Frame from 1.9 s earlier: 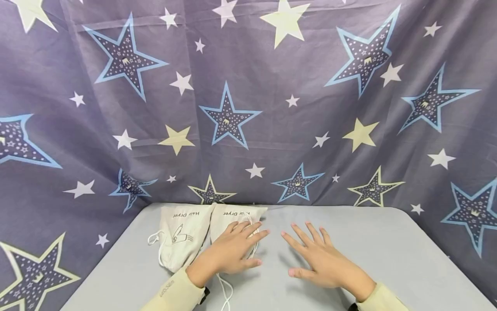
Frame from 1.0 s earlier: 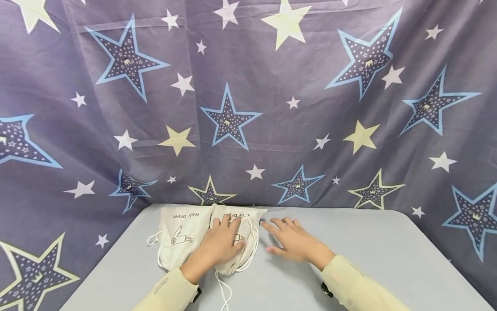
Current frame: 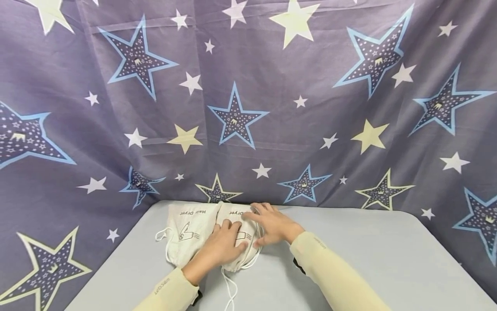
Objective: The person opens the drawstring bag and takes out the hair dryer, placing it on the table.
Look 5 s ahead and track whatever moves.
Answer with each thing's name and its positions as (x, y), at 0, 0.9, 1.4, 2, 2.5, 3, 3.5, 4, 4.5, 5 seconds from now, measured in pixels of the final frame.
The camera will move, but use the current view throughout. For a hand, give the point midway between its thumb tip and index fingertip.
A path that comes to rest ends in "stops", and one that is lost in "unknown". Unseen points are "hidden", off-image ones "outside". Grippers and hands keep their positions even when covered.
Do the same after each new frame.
white drawstring hair dryer bag: (238, 231) (240, 232) (244, 232) (246, 234) (249, 237) (255, 239) (264, 242) (274, 243) (281, 245) (289, 244)
left hand: (237, 232) (240, 232) (245, 235) (250, 237) (253, 238) (263, 238) (272, 242) (281, 246) (290, 248) (301, 250)
right hand: (241, 229) (242, 230) (246, 230) (250, 232) (254, 233) (261, 235) (270, 237) (280, 239) (288, 240) (295, 238)

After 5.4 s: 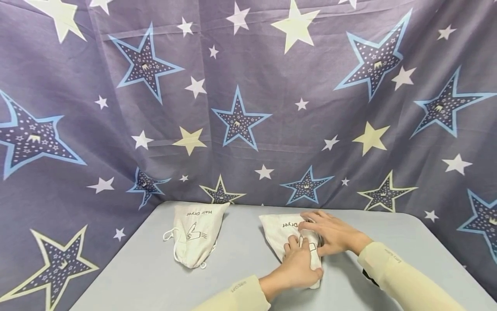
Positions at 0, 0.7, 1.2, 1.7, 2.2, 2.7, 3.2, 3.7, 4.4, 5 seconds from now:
white drawstring hair dryer bag: (294, 244) (295, 244) (294, 243) (295, 242) (295, 238) (294, 230) (294, 225) (293, 221) stops
left hand: (307, 252) (301, 266) (295, 275) (298, 269) (298, 258) (298, 242) (294, 229) (298, 223) (300, 218) (297, 217)
right hand: (299, 240) (301, 237) (304, 241) (306, 243) (311, 242) (308, 246) (306, 231) (306, 217) (309, 216) (310, 214)

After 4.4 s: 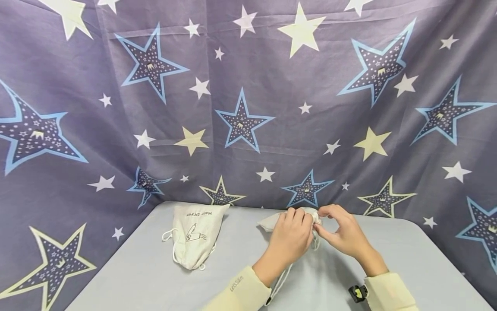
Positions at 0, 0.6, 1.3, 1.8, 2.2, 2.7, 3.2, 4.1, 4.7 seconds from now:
right hand: (310, 219) (311, 218) (309, 219) (312, 220) (315, 219) (312, 219) (311, 217) (318, 216) (325, 215)

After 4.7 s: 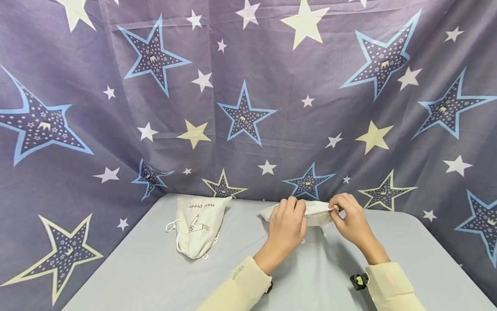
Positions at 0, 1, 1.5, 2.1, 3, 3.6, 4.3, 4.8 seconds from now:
white drawstring hair dryer bag: (301, 214) (301, 213) (301, 214) (301, 215) (299, 222) (301, 231) stops
pink hair dryer with black cord: hidden (311, 217) (308, 222) (310, 223) (319, 237) (321, 258) stops
left hand: (293, 211) (292, 211) (290, 214) (290, 215) (298, 232) (301, 253) (297, 252) (295, 246)
right hand: (325, 207) (327, 206) (328, 209) (331, 209) (332, 215) (336, 232) (333, 246) (324, 264)

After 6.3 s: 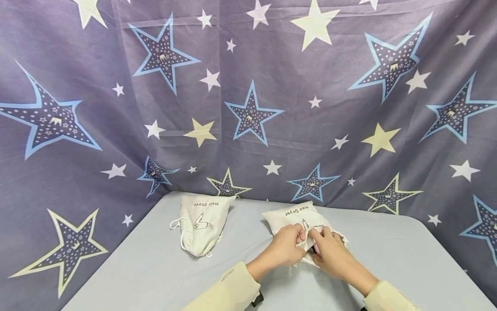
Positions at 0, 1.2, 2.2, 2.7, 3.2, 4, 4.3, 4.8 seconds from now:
pink hair dryer with black cord: (314, 249) (328, 252) (328, 251) (328, 249) (330, 246) (334, 246) stops
left hand: (294, 245) (297, 247) (271, 224) (273, 219) (272, 221) (275, 221) (275, 229) (272, 229)
right hand: (306, 247) (320, 254) (321, 256) (321, 251) (324, 247) (332, 249) stops

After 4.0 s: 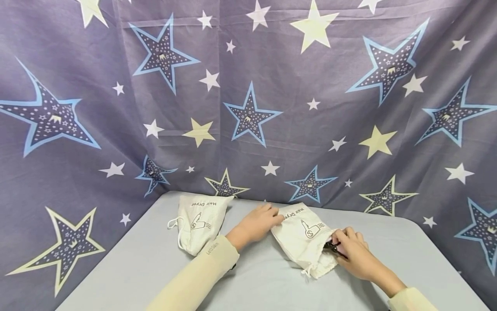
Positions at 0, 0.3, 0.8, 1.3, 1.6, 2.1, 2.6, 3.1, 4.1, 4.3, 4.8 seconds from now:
white drawstring hair dryer bag: (304, 238) (305, 237) (303, 238) (297, 235) (297, 235) (297, 233) (296, 236) (294, 238) (288, 249) stops
left hand: (272, 222) (272, 230) (269, 229) (258, 223) (256, 224) (251, 220) (250, 226) (273, 221) (284, 223) stops
right hand: (327, 249) (327, 248) (328, 246) (333, 246) (334, 245) (341, 247) (342, 248) (339, 249) (336, 254) stops

